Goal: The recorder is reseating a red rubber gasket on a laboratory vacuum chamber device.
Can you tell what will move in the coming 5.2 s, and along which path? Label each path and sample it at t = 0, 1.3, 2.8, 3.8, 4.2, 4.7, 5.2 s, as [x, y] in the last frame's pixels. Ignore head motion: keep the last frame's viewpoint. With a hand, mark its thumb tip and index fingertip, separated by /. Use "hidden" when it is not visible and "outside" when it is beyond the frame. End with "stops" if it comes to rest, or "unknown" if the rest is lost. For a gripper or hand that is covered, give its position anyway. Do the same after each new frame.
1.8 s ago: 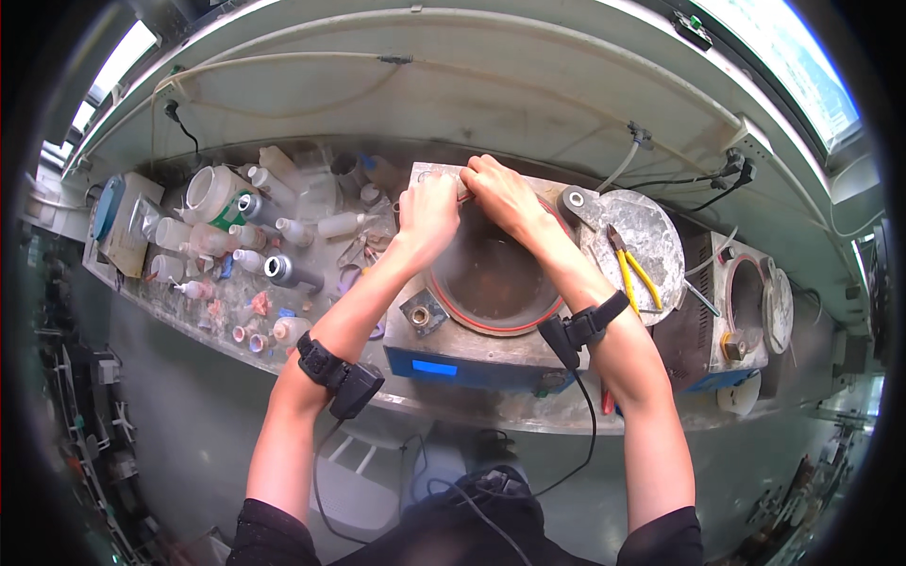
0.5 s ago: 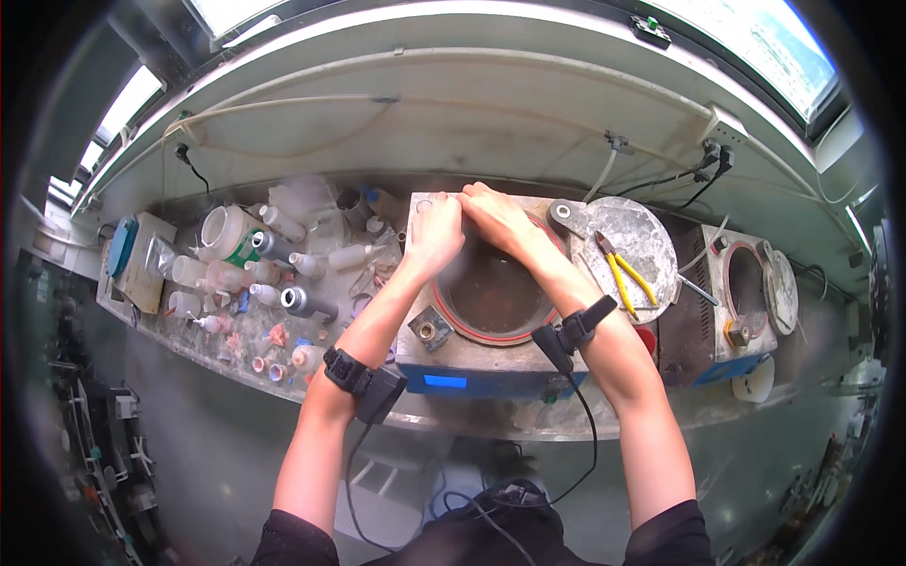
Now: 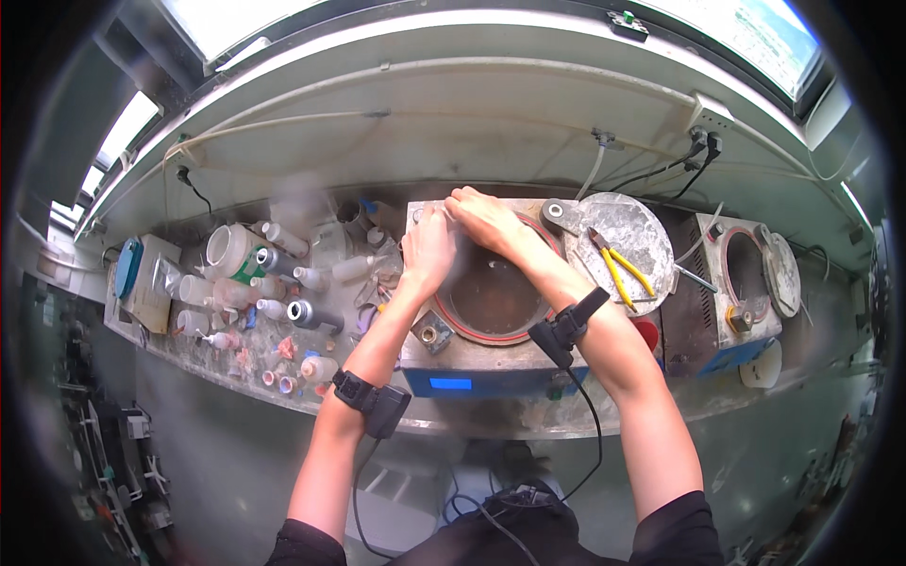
red rubber gasket ring: [494, 276] [568, 94] [498, 279] stops
left hand: [452, 233]/[443, 224] [460, 139]/[468, 145] [430, 281]/[436, 262] [498, 349]/[503, 336] [510, 367]/[518, 334] [521, 378]/[520, 329] [516, 385]/[502, 334]
right hand: [462, 222]/[458, 216] [606, 13]/[594, 11] [562, 328]/[554, 305] [555, 348]/[548, 316] [542, 361]/[539, 323] [543, 346]/[546, 308] [549, 333]/[558, 296]

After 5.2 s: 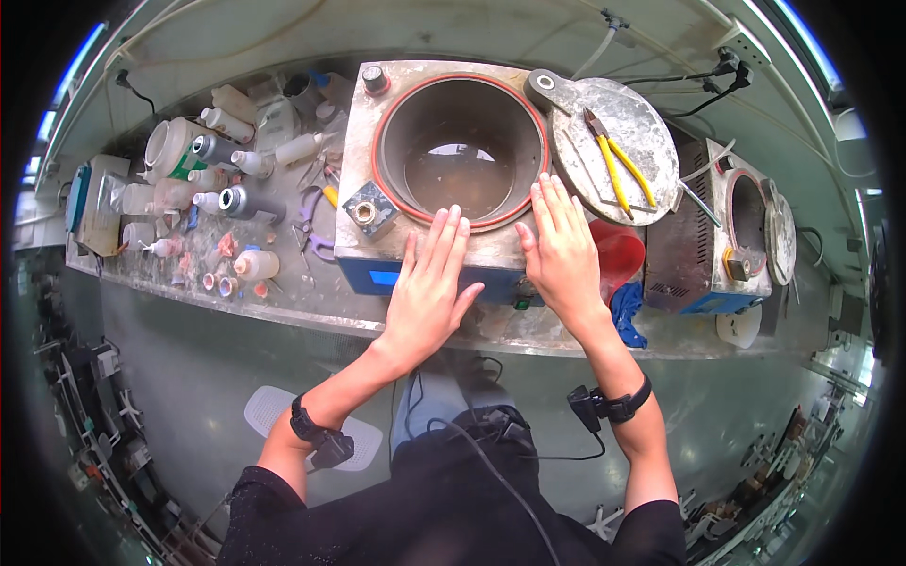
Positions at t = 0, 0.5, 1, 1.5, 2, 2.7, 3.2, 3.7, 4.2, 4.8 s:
left hand: [475, 287]/[462, 221] [470, 283]/[453, 221] [465, 276]/[431, 213] [379, 156]/[358, 129] [390, 163]/[380, 132] [393, 181]/[391, 118] [401, 158]/[409, 106] [426, 134]/[436, 89] [471, 121]/[483, 81] [483, 117]/[499, 86]
right hand: [521, 227]/[537, 184] [496, 256]/[507, 205] [510, 233]/[529, 185] [521, 162]/[538, 124] [440, 153]/[418, 110] [434, 146]/[398, 105] [449, 129]/[431, 82] [469, 123]/[474, 74] [483, 128]/[497, 78] [505, 148]/[508, 95]

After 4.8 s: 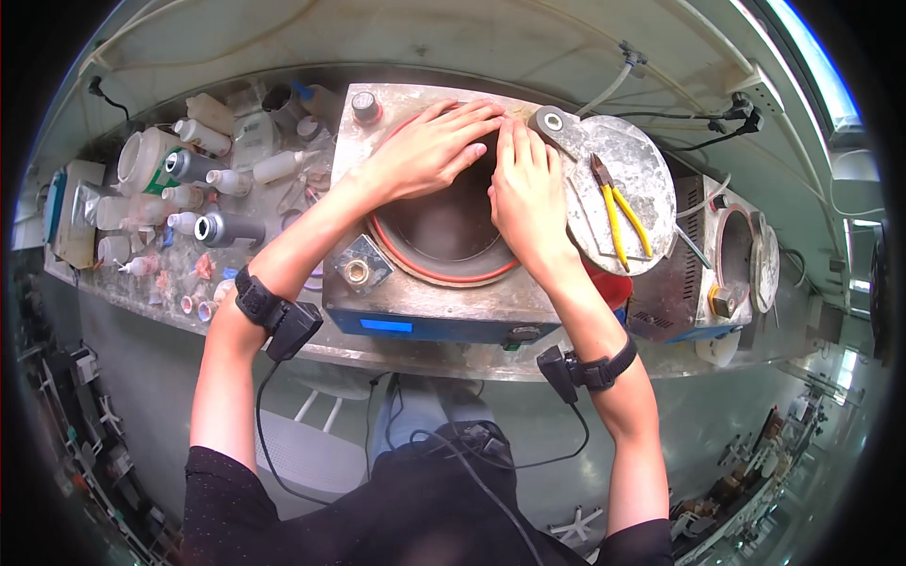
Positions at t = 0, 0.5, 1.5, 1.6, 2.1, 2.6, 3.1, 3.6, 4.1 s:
round metal chamber lid: [616, 194] [616, 194] [612, 188] [611, 183] [623, 165] stops
right hand: [501, 183]/[509, 127] [504, 197]/[527, 147] [681, 227]/[685, 211] [684, 216]/[688, 200] [547, 219]/[560, 180] [519, 213]/[539, 172] [509, 239]/[540, 194] [506, 225]/[540, 180] [512, 266]/[540, 220]

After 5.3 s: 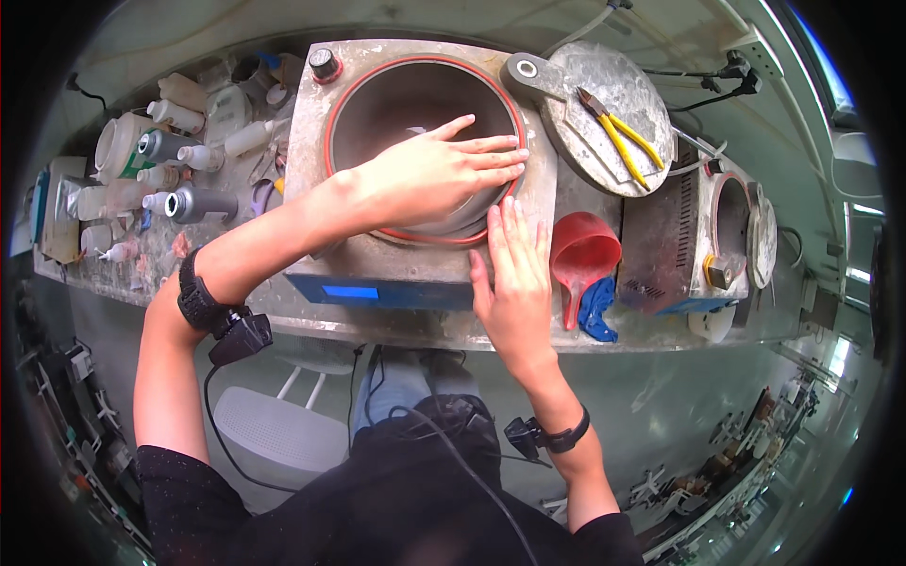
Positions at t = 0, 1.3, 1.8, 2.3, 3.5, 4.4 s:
left hand: [463, 186]/[522, 165] [425, 244]/[432, 231] [363, 190]/[361, 177] [338, 197]/[350, 144] [338, 184]/[337, 135] [345, 137]/[308, 117]
right hand: [476, 256]/[496, 206] [475, 231]/[498, 192] [460, 229]/[500, 191] [453, 238]/[500, 195] [383, 222]/[397, 199] [341, 167]/[363, 161]

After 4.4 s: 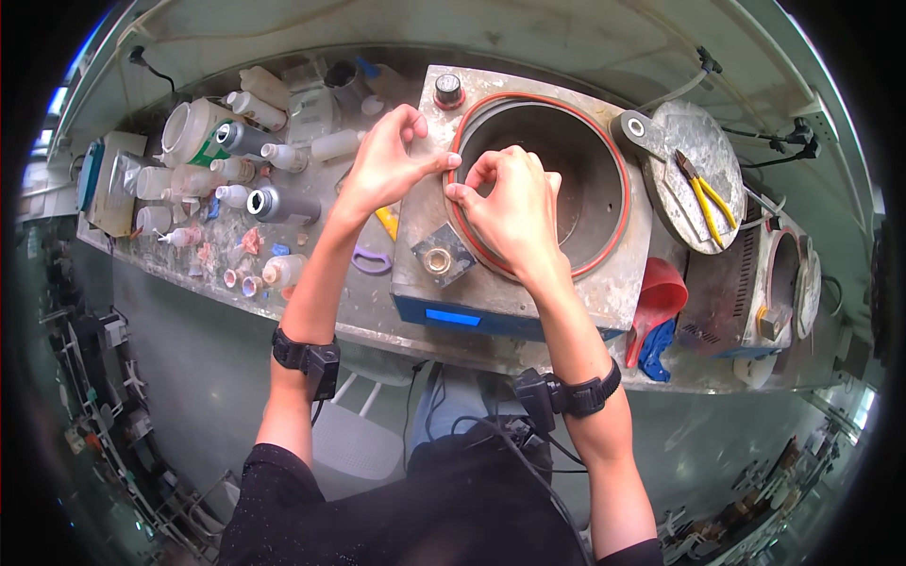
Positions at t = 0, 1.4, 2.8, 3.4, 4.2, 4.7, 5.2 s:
left hand: [454, 164]/[417, 138] [500, 106]/[474, 81] [490, 114]/[513, 101] [497, 116]/[532, 102] [518, 119]/[556, 97] [528, 126]/[564, 105] [556, 143]/[594, 132]
right hand: [453, 196]/[475, 193] [542, 121]/[546, 84] [530, 121]/[527, 96] [572, 128]/[573, 98] [576, 128]/[574, 114] [589, 162]/[587, 125] [612, 181]/[617, 147]

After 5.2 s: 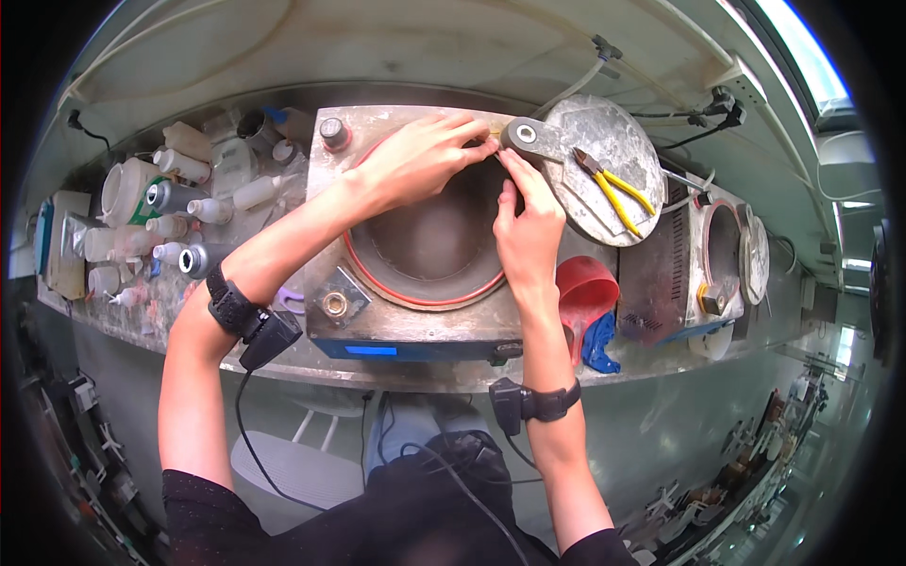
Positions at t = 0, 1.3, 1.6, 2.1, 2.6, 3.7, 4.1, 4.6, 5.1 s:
left hand: [450, 163]/[486, 145] [471, 177]/[521, 162] [478, 180]/[525, 165] [480, 181]/[524, 167] [481, 180]/[519, 168] [466, 196]/[519, 174] [460, 192]/[511, 164] [437, 164]/[477, 134] [397, 155]/[429, 125]
right hand: [509, 191]/[510, 156] [513, 200]/[516, 175] [513, 192]/[517, 174] [510, 193]/[516, 177] [513, 187]/[519, 179] [512, 224]/[517, 200] [505, 206]/[514, 178] [499, 186]/[503, 162] [472, 158]/[471, 135]

